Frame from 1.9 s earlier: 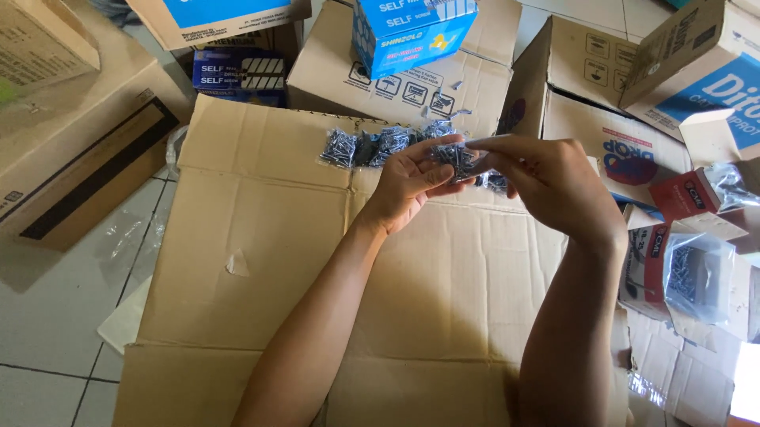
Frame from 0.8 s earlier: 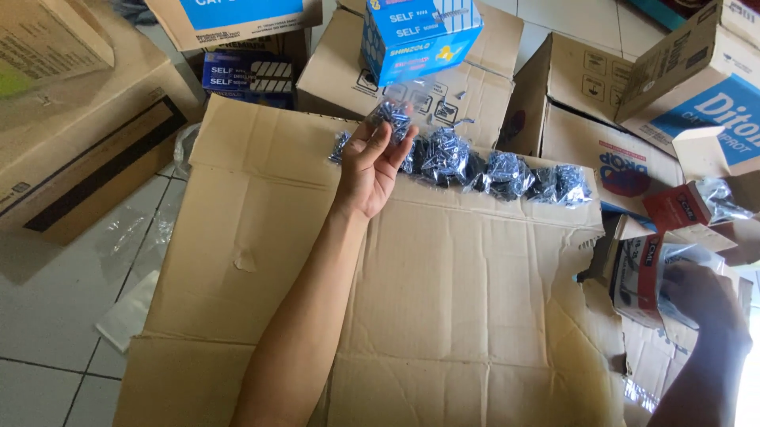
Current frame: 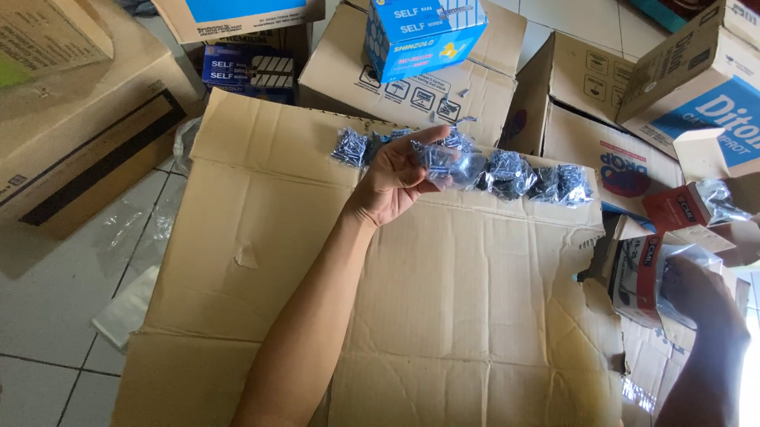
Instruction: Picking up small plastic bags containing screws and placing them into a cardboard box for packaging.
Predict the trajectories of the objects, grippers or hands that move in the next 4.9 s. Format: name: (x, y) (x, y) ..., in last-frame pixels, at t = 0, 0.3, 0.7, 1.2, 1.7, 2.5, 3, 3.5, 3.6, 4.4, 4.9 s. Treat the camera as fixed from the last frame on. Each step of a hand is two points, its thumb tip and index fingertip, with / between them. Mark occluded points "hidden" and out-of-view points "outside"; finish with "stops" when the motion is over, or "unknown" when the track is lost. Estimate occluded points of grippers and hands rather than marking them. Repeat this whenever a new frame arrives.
small clear plastic bag of screws: (442, 160) (443, 172) (446, 161) (443, 155) (441, 142) (441, 145) (467, 163) (468, 159) (467, 163) (474, 165) (393, 106)
left hand: (428, 173)/(443, 132) (434, 187)/(447, 142) (434, 178)/(444, 136) (429, 172)/(439, 130) (431, 158)/(436, 118) (436, 163)/(440, 122) (457, 182)/(466, 144) (458, 178)/(465, 138) (459, 179)/(467, 139) (458, 166)/(469, 147) (380, 119)/(391, 102)
right hand: (667, 283)/(664, 271) (671, 279)/(667, 274) (673, 285)/(669, 277) (683, 305)/(672, 284) (678, 285)/(667, 271) (694, 279)/(683, 277) (617, 190)/(615, 186) (503, 168)/(494, 154) (482, 193)/(476, 166) (513, 168)/(503, 142) (696, 267)/(699, 251)

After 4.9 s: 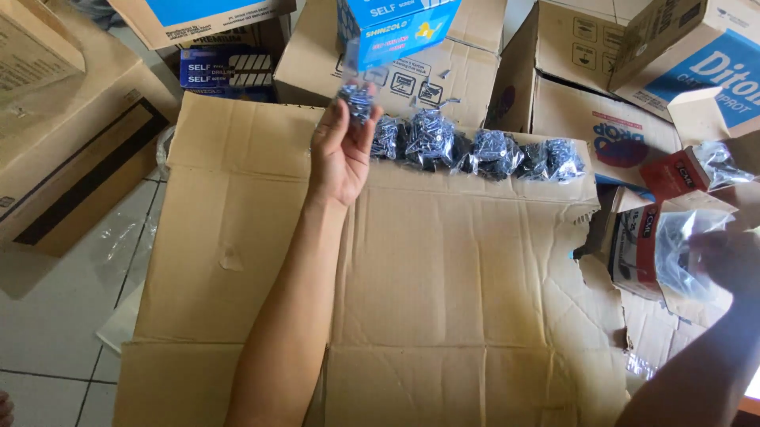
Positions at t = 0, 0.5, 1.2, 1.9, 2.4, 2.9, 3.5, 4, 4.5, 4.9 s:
small clear plastic bag of screws: (357, 94) (329, 89) (398, 112) (444, 143) (446, 149) (441, 143) (439, 143) (437, 138) (376, 100) (316, 88)
left hand: (345, 108)/(356, 89) (318, 104)/(324, 84) (388, 123)/(391, 100) (431, 149)/(438, 120) (434, 152)/(441, 124) (431, 146)/(434, 120) (432, 149)/(432, 120) (429, 143)/(430, 113) (363, 114)/(366, 83) (304, 99)/(315, 78)
right hand: (694, 233)/(696, 217) (676, 256)/(669, 252) (649, 165)/(648, 158) (469, 149)/(456, 134) (463, 158)/(450, 138) (465, 147)/(453, 132) (469, 141)/(455, 129) (473, 126)/(457, 109) (650, 130)/(656, 113) (669, 249)/(671, 247)

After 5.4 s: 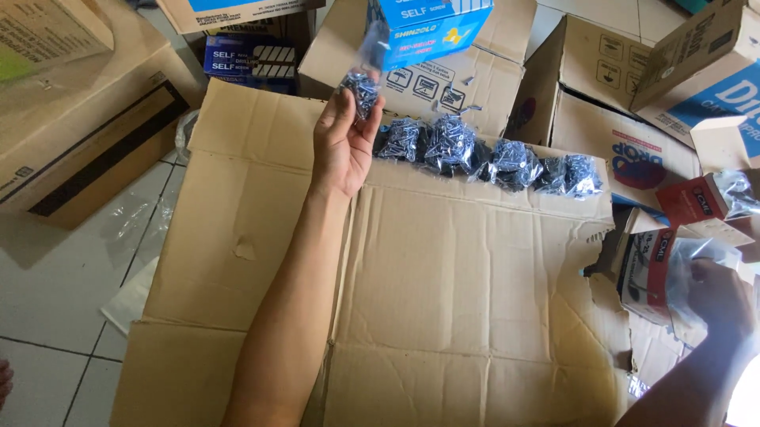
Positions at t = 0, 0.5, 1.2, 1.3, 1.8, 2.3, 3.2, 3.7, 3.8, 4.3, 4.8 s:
small clear plastic bag of screws: (362, 88) (432, 124) (468, 149) (465, 144) (475, 152) (476, 153) (483, 152) (416, 109) (407, 107) (408, 109) (414, 110)
left hand: (351, 97)/(360, 76) (426, 136)/(427, 102) (456, 154)/(463, 124) (455, 153)/(462, 124) (462, 160)/(467, 127) (466, 162)/(474, 136) (463, 156)/(465, 135) (402, 116)/(405, 99) (396, 114)/(402, 100) (397, 116)/(401, 102) (402, 119)/(405, 103)
right hand: (689, 275)/(685, 272) (719, 268)/(725, 252) (517, 123)/(506, 124) (519, 137)/(506, 132) (497, 171)/(483, 151) (510, 150)/(494, 136) (525, 166)/(515, 131) unknown

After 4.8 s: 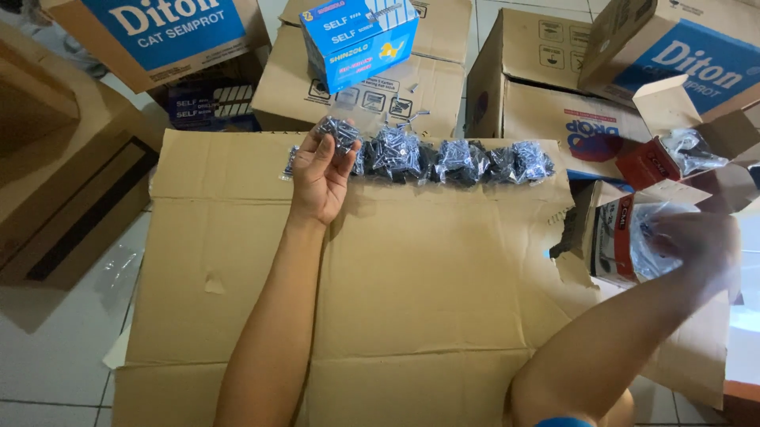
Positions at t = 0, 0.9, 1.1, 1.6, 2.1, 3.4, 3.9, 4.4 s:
small clear plastic bag of screws: (342, 129) (413, 161) (407, 161) (404, 160) (404, 152) (399, 152) (393, 155) (393, 149)
left hand: (331, 140)/(334, 124) (400, 165)/(402, 139) (396, 164)/(400, 138) (400, 166)/(398, 141) (401, 164)/(394, 137) (402, 168)/(391, 138) (403, 171)/(386, 140) (398, 162)/(386, 131)
right hand: (656, 230)/(662, 231) (440, 138)/(435, 138) (424, 152)/(419, 146) (422, 141)/(415, 141) (428, 135)/(418, 135) (412, 148)/(412, 148) (400, 172)/(404, 147) (402, 151)/(403, 134)

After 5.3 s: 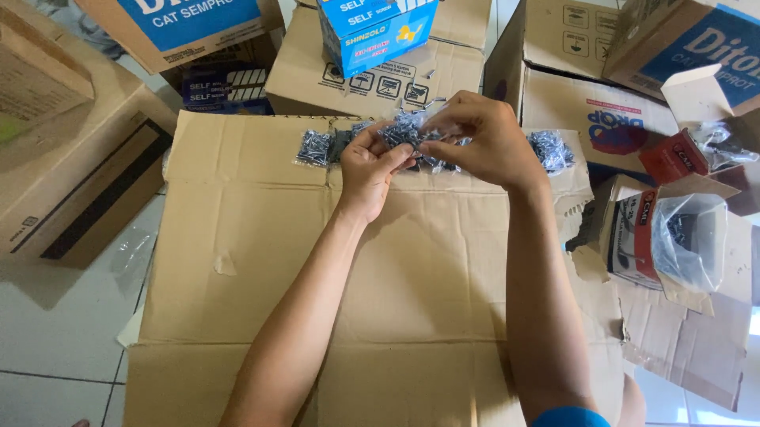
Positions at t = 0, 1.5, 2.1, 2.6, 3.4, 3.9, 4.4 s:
small clear plastic bag of screws: (407, 134) (417, 141) (419, 140) (380, 118) (324, 106) (330, 104) (362, 111)
left hand: (406, 148)/(394, 122) (414, 150)/(412, 119) (413, 148)/(413, 118) (371, 128)/(376, 105) (313, 112)/(321, 98) (318, 109)/(323, 94) (352, 120)/(352, 97)
right hand: (422, 144)/(425, 127) (435, 124)/(430, 126) (430, 138)/(430, 130) (517, 109)/(519, 86) (677, 230)/(672, 234) (697, 223)/(698, 231) unknown

